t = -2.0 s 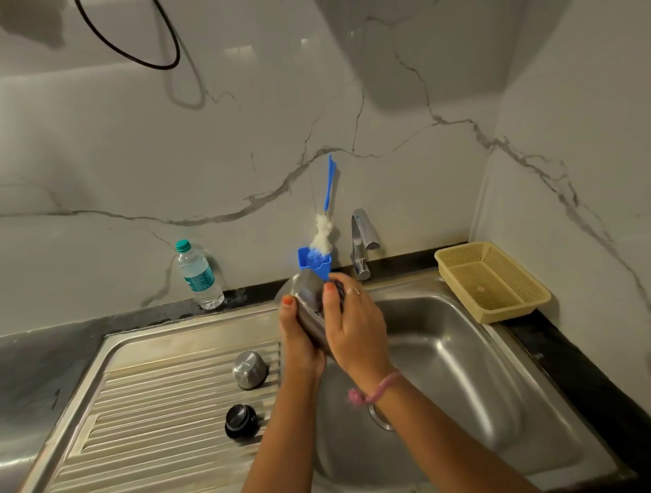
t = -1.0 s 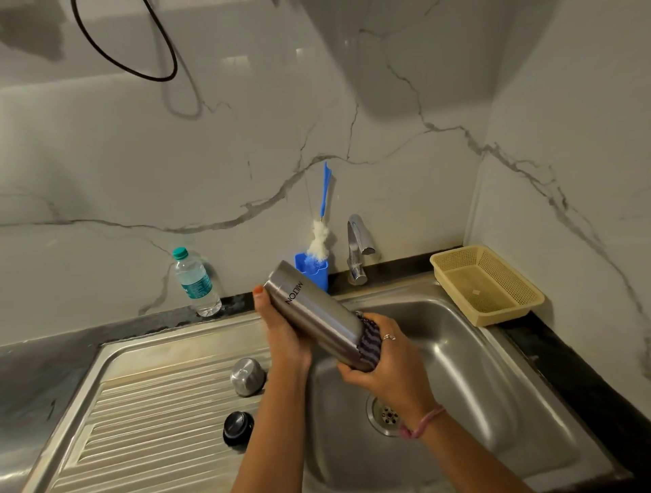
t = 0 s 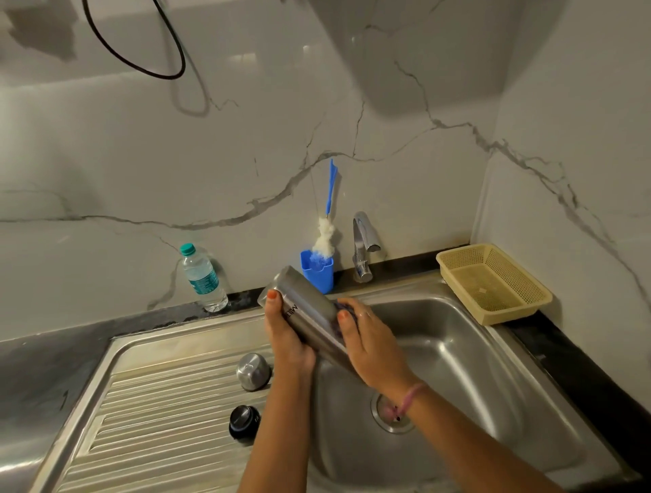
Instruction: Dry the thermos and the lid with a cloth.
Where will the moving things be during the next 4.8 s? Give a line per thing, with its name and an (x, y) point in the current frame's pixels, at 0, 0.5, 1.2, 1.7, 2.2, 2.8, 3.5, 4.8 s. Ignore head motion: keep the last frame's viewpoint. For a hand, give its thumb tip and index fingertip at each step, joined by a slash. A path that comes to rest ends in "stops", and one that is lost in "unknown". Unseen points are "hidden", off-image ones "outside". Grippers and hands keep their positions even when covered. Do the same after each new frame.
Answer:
stainless steel thermos: (319, 320) (312, 307) (319, 303) (324, 314) (324, 311) (332, 324) (313, 315) (327, 292)
dark checkered cloth: (343, 310) (325, 264) (367, 335) (333, 271) (367, 336) (375, 339) (363, 349) (375, 328)
left hand: (283, 288)/(302, 286) (311, 273)/(322, 271) (277, 259)/(287, 261) (312, 264)/(308, 265) (300, 274)/(289, 256) (299, 277)/(304, 263) (271, 272)/(275, 281) (328, 265)/(301, 269)
right hand: (342, 311)/(334, 305) (311, 256)/(313, 250) (333, 356)/(361, 306) (312, 268)/(326, 253) (349, 339)/(356, 312) (371, 314)/(349, 327) (348, 367)/(362, 320) (348, 355)/(369, 299)

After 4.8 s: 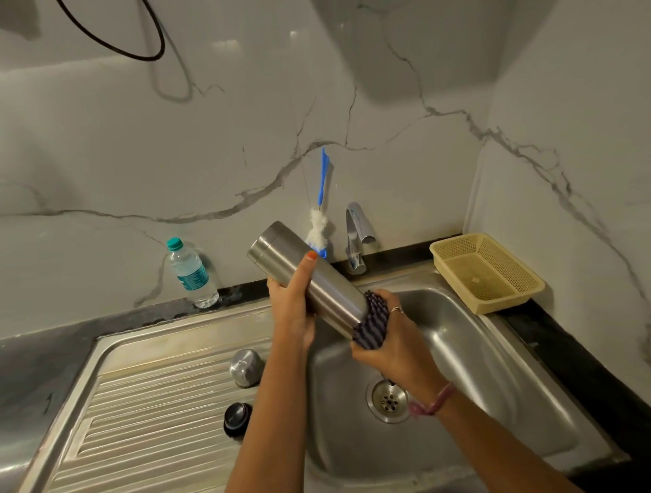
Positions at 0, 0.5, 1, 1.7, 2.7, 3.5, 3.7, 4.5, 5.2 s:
stainless steel thermos: (321, 286) (322, 281) (329, 284) (332, 280) (329, 283) (333, 288) (331, 285) (333, 292) (335, 298)
dark checkered cloth: (372, 321) (384, 338) (388, 347) (395, 347) (394, 369) (402, 381) (397, 347) (397, 349) (396, 382)
left hand: (323, 258)/(295, 262) (336, 261)/(309, 262) (338, 266)/(317, 265) (349, 265)/(324, 263) (336, 271)/(322, 265) (343, 271)/(334, 260) (339, 274)/(326, 265) (340, 276)/(322, 271) (310, 295)/(277, 274)
right hand: (345, 350)/(365, 293) (354, 352)/(359, 301) (361, 361)/(367, 311) (370, 362)/(376, 307) (373, 363)/(369, 322) (381, 363)/(365, 338) (371, 367)/(381, 307) (374, 370)/(382, 314) (381, 364)/(367, 350)

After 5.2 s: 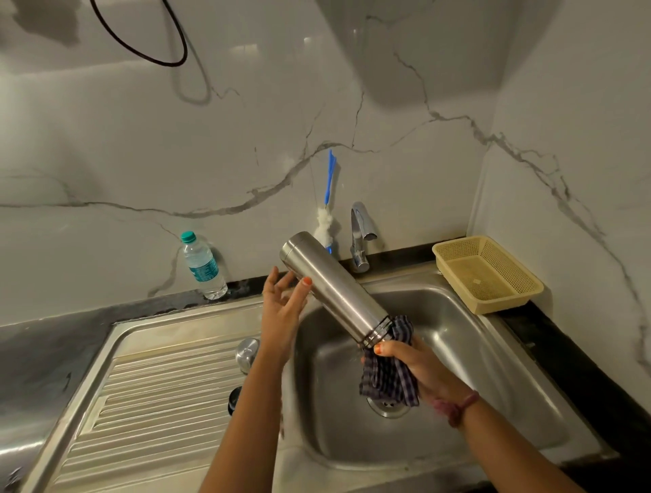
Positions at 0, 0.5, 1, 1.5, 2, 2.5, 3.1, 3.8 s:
stainless steel thermos: (336, 290) (333, 308) (336, 316) (310, 293) (213, 296) (152, 337) (158, 344) (161, 349)
dark checkered cloth: (391, 370) (401, 366) (408, 364) (378, 334) (331, 343) (302, 343) (299, 350) (300, 355)
left hand: (312, 285)/(283, 267) (314, 322)/(316, 261) (308, 327)/(314, 280) (295, 328)/(271, 287) (238, 336)/(207, 313) (196, 357)/(171, 346) (200, 364)/(173, 354) (201, 368)/(173, 359)
right hand: (376, 352)/(365, 341) (382, 354)/(365, 349) (388, 345)/(372, 340) (376, 309)/(359, 315) (331, 318)/(316, 324) (310, 318)/(295, 324) (305, 325)/(293, 331) (307, 330)/(294, 334)

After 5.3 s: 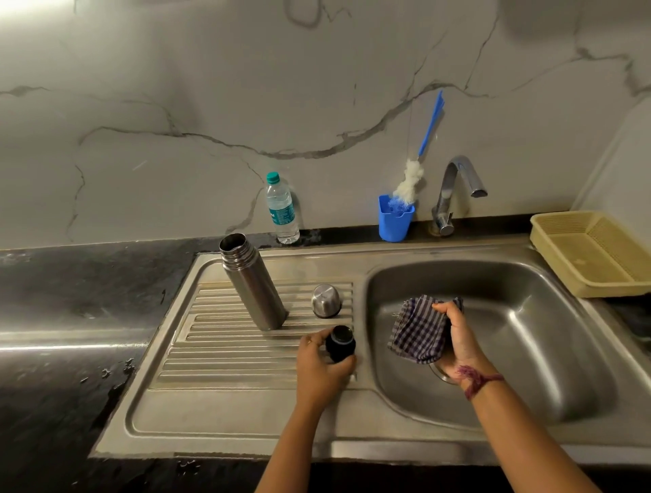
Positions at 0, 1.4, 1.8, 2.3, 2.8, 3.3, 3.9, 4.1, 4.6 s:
dark checkered cloth: (420, 329) (462, 307) (464, 307) (461, 290) (454, 291) (459, 289) (445, 285) (449, 277) (449, 273)
black thermos stopper lid: (341, 343) (427, 302) (428, 297) (429, 294) (420, 281) (424, 283) (423, 277) (422, 276) (417, 264)
left hand: (356, 357)/(338, 331) (425, 285)/(431, 292) (427, 283)/(438, 292) (426, 284)/(438, 288) (422, 279)/(432, 277) (426, 269)/(427, 273) (428, 257)/(430, 266) (425, 263)/(414, 259) (420, 266)/(413, 256)
right hand: (433, 305)/(413, 308) (458, 312)/(445, 280) (458, 311)/(446, 277) (452, 303)/(440, 271) (444, 303)/(441, 264) (452, 297)/(449, 263) (435, 294)/(435, 260) (438, 279)/(433, 258) (437, 281)/(445, 245)

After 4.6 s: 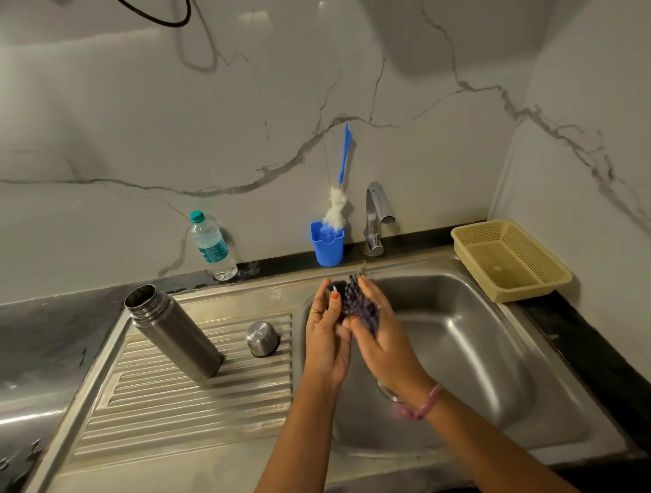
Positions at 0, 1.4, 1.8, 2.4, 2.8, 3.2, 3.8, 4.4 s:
dark checkered cloth: (360, 304) (359, 312) (358, 311) (364, 300) (382, 317) (356, 304) (360, 307) (370, 303)
black thermos stopper lid: (338, 295) (339, 296) (339, 295) (338, 297) (343, 307) (339, 303) (345, 315) (352, 311)
left hand: (338, 298)/(335, 285) (334, 282)/(349, 282) (344, 299)/(350, 289) (333, 301)/(339, 291) (329, 307)/(345, 303) (340, 307)/(357, 304) (340, 312)/(359, 309) (344, 309)/(365, 304)
right hand: (349, 314)/(355, 276) (350, 327)/(356, 284) (354, 323)/(352, 288) (354, 293)/(356, 280) (386, 284)/(385, 308) (347, 316)/(352, 284) (354, 317)/(352, 285) (362, 311)/(365, 282)

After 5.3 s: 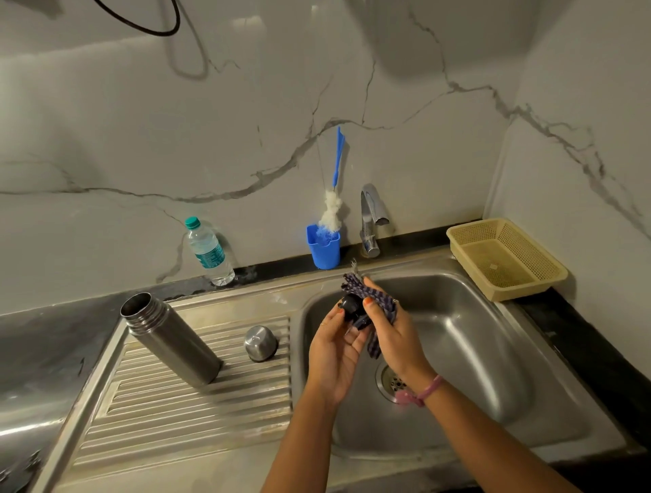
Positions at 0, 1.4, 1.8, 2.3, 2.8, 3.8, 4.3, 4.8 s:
dark checkered cloth: (373, 304) (374, 301) (373, 300) (379, 300) (379, 303) (372, 314) (368, 303) (382, 316)
left hand: (346, 313)/(353, 303) (341, 308)/(352, 304) (343, 305)/(349, 300) (342, 299)/(353, 295) (343, 305)/(349, 297) (367, 301)/(346, 291) (365, 316)/(352, 298) (372, 323)/(362, 308)
right hand: (364, 304)/(363, 279) (365, 295)/(358, 277) (363, 295)/(357, 276) (367, 291)/(359, 282) (369, 291)/(358, 292) (367, 283)/(355, 290) (361, 311)/(356, 283) (373, 317)/(362, 294)

